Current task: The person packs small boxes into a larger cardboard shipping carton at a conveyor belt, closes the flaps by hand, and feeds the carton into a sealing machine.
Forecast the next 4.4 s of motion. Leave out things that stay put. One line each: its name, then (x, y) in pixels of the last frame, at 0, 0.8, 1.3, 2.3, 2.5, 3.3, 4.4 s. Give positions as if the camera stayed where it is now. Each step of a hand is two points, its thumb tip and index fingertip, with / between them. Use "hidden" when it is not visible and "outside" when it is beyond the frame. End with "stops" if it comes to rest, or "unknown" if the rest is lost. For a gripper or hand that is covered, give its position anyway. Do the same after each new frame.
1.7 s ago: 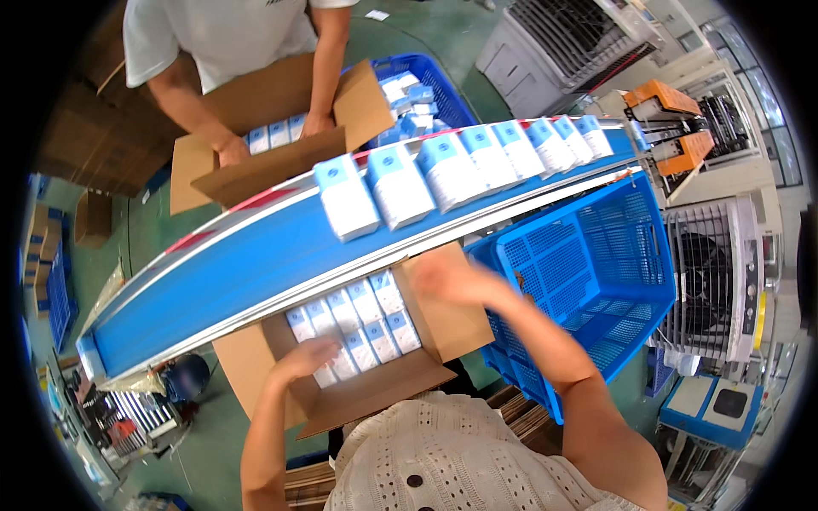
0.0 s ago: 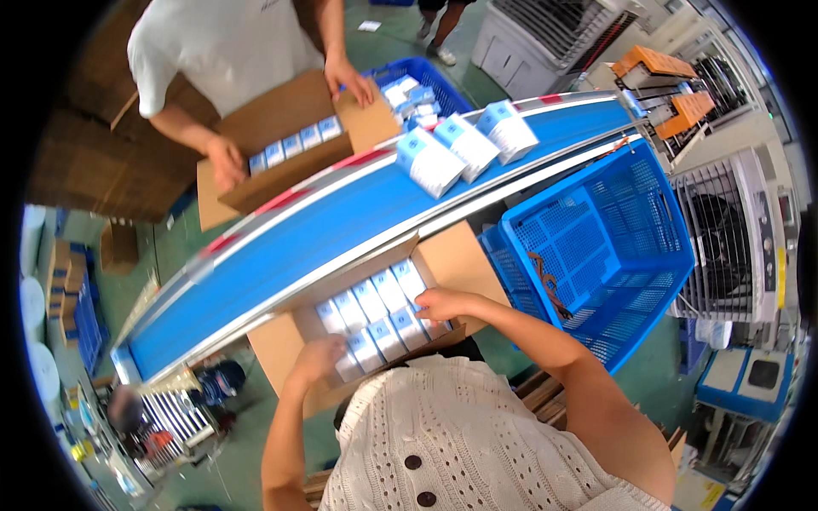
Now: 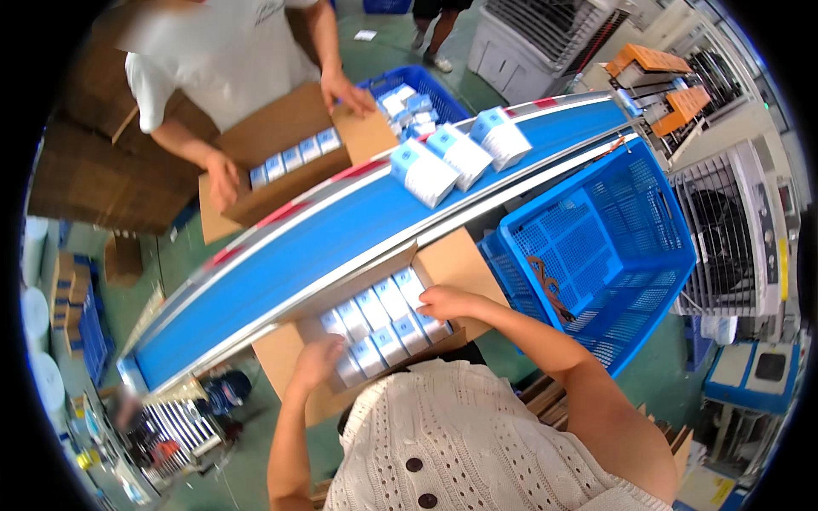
brown cardboard shipping carton: (377, 327) (388, 326) (396, 328) (473, 278) (488, 271) (511, 250) (506, 256)
row of five blue-white packs: (390, 342) (526, 266) stops
row of five blue-white packs: (460, 156) (460, 156) (460, 156) (460, 156) (460, 156) (460, 156) (355, 217)
left hand: (341, 351)/(341, 342) (535, 161)/(528, 121) (667, 146)/(656, 115) (704, 138)/(690, 111) (699, 130)/(685, 104) (680, 111)/(664, 86) (329, 215)/(306, 224)
right hand: (423, 317)/(429, 311) (443, 293)/(449, 290) (454, 287)/(457, 282) (512, 248)/(511, 246) (524, 239)/(524, 237) (547, 223)/(546, 221) (560, 226)/(561, 224)

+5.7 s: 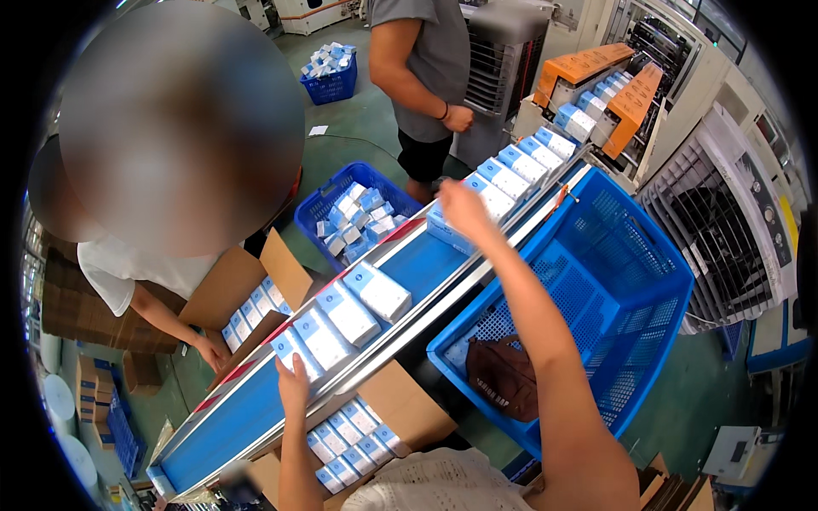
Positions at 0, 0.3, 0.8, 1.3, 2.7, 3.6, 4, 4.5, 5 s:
row of five blue-white packs: (339, 319) (336, 324) (324, 335) (298, 358) (265, 383) (255, 385) (328, 472) (354, 431) (347, 429)
left hand: (294, 356)/(278, 354) (293, 359)/(278, 358) (273, 376)/(260, 370) (253, 394)/(246, 390) (223, 417)/(218, 412) (223, 406)/(213, 404) (304, 491)/(267, 476) (331, 451)/(319, 449) (346, 456)/(332, 447)
right hand: (439, 204)/(442, 203) (471, 190)/(478, 186) (399, 251)/(405, 257) (367, 284)/(377, 281) (296, 351)/(301, 334) (260, 365)/(281, 336) (355, 446)/(364, 416) (383, 415)/(386, 403) (388, 431)/(386, 426)

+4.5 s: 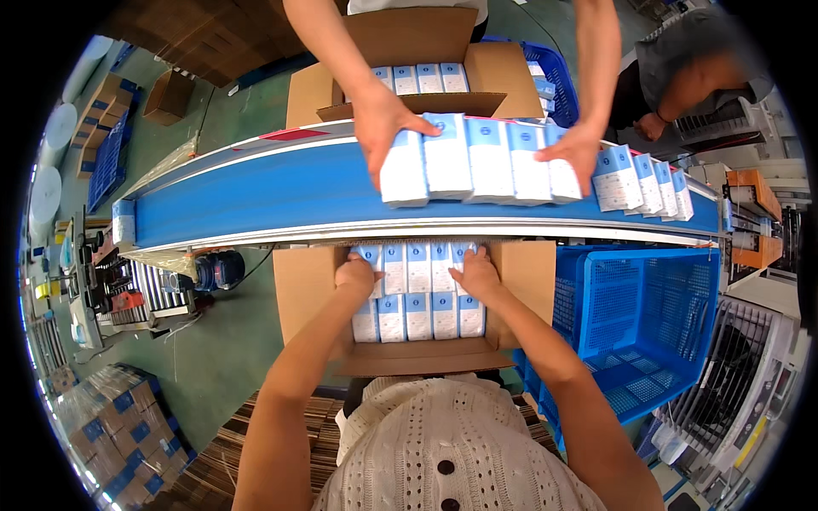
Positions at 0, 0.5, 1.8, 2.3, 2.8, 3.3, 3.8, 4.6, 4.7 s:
row of four blue-white packs: (643, 184) (643, 184) (413, 325) (404, 325) (411, 315) (400, 309) (398, 310) (397, 327) (393, 330)
single blue-white pack: hidden hidden hidden hidden (753, 248) (753, 248) (700, 210) (482, 337) (486, 331)
left hand: (375, 275)/(360, 264) (384, 288)/(371, 270) (352, 337)/(336, 322) (368, 307)/(368, 295) (460, 294)/(465, 282) (442, 310)/(442, 307) (434, 316)/(438, 313) (438, 313)/(451, 289) (433, 308)/(445, 282)
right hand: (459, 273)/(469, 264) (459, 293)/(455, 286) (476, 336)/(482, 320) (447, 312)/(456, 296) (438, 324)/(433, 304) (587, 264)/(587, 267) (654, 192)/(667, 185) (477, 322)/(484, 313) (484, 326)/(483, 319)

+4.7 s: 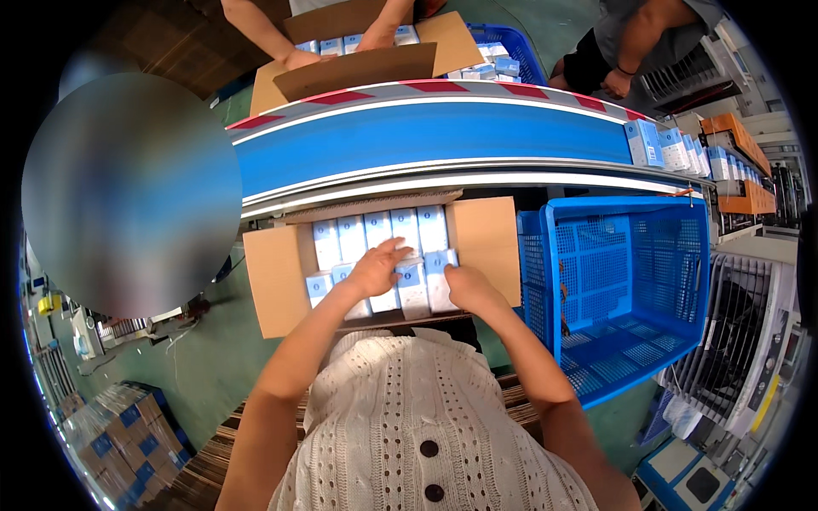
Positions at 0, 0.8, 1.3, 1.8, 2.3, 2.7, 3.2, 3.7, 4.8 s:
row of five blue-white packs: (677, 149) (677, 149) (667, 149) (614, 142) (421, 123) (381, 181) (378, 231) stops
left hand: (398, 273)/(408, 246) (404, 283)/(409, 264) (384, 153)/(388, 130) (371, 161)/(367, 143) (352, 131)/(318, 123) (313, 224)/(256, 189) (349, 260)/(339, 230) (289, 306)/(277, 278) (335, 270)/(314, 247)
right hand: (450, 287)/(450, 281) (450, 280)/(451, 271) (624, 130)/(619, 116) (652, 128)/(655, 139) (470, 121)/(492, 116) (466, 220)/(498, 187) (429, 249)/(441, 248) (497, 229)/(508, 238) (478, 194)/(474, 204)

